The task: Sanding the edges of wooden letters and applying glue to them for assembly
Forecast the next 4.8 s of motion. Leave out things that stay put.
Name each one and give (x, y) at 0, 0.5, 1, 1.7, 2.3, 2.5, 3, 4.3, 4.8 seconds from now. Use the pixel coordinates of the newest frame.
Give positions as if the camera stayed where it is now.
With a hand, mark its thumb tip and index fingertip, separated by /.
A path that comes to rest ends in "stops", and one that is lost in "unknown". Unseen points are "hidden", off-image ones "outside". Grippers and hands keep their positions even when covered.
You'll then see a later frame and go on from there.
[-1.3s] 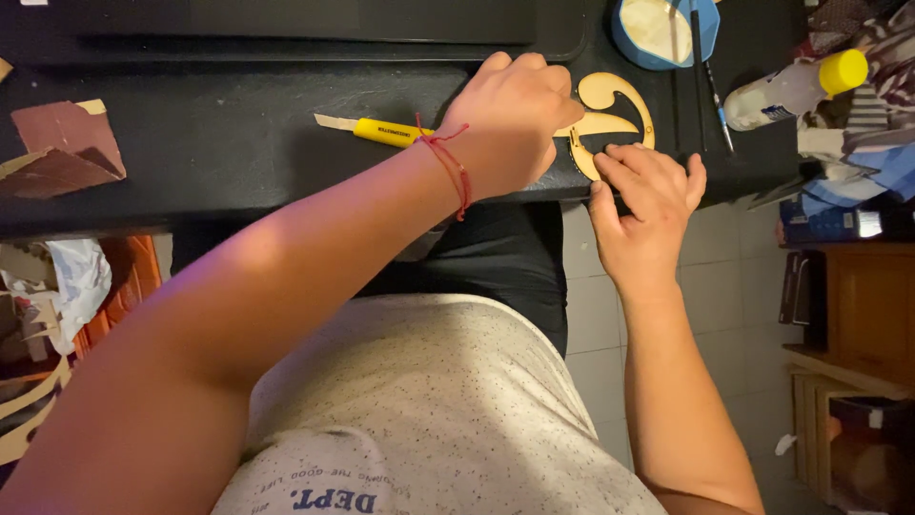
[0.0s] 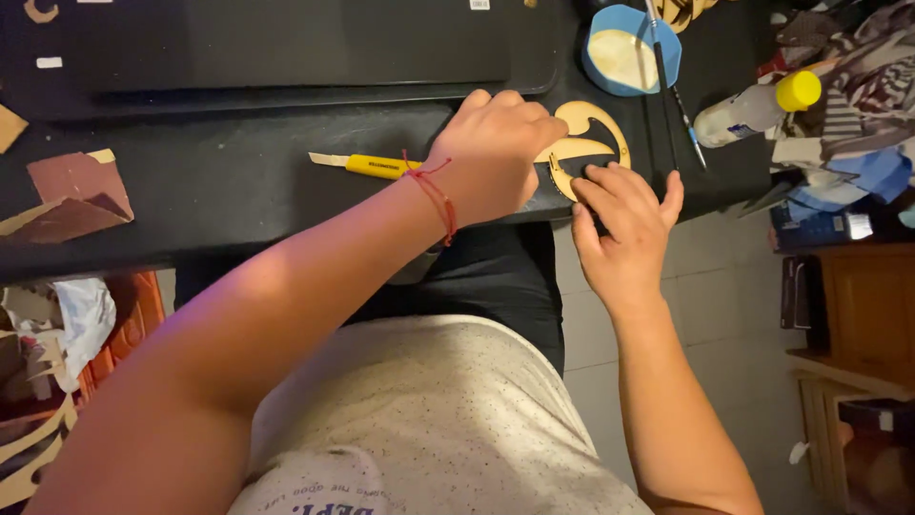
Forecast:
curved wooden letter: (588, 147) (592, 152) (603, 154) (615, 154) (689, 85) (732, 69) (757, 54) (761, 150) (741, 306)
left hand: (516, 165)/(545, 153) (519, 165)/(555, 147) (551, 135)/(555, 162) (562, 135)/(554, 156) (610, 121)/(603, 117) (629, 126)/(622, 135) (646, 136)/(649, 129) (639, 181)/(651, 149) (667, 256)/(705, 221)
right hand: (581, 204)/(573, 192) (583, 206)/(573, 195) (595, 203)/(592, 187) (634, 215)/(674, 162) (642, 233)/(650, 203) (634, 217)/(640, 180) (623, 168)/(625, 164) (626, 191)/(626, 215) (654, 238)/(663, 217)

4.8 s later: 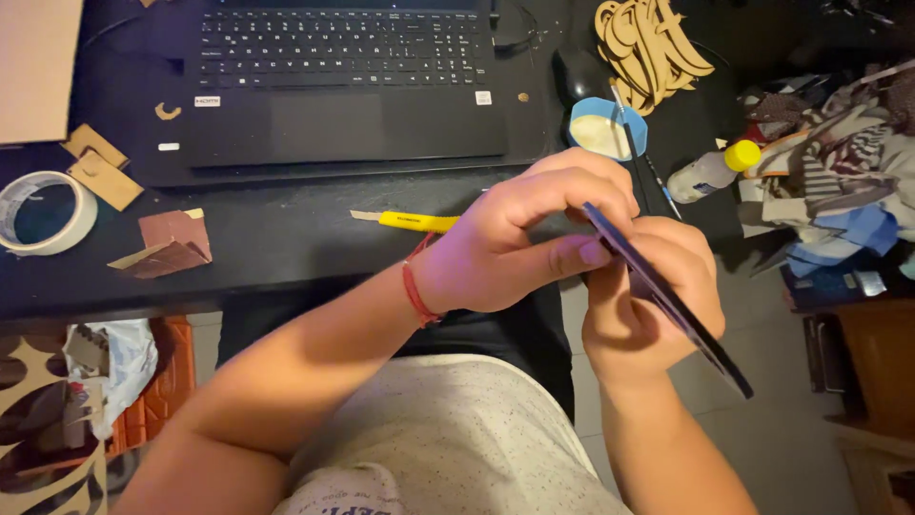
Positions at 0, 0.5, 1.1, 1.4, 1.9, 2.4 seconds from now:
curved wooden letter: (663, 295) (723, 235) (721, 213) (711, 195) (623, 213) (596, 203)
left hand: (595, 251)/(626, 234) (617, 230)/(620, 230) (612, 222)/(617, 216) (609, 204)/(617, 206) (596, 198)/(579, 209) (564, 197)/(554, 215)
right hand: (605, 254)/(615, 242) (608, 240)/(620, 241) (605, 230)/(619, 237) (607, 243)/(639, 213) (696, 253)/(651, 246) (636, 245)/(638, 224)

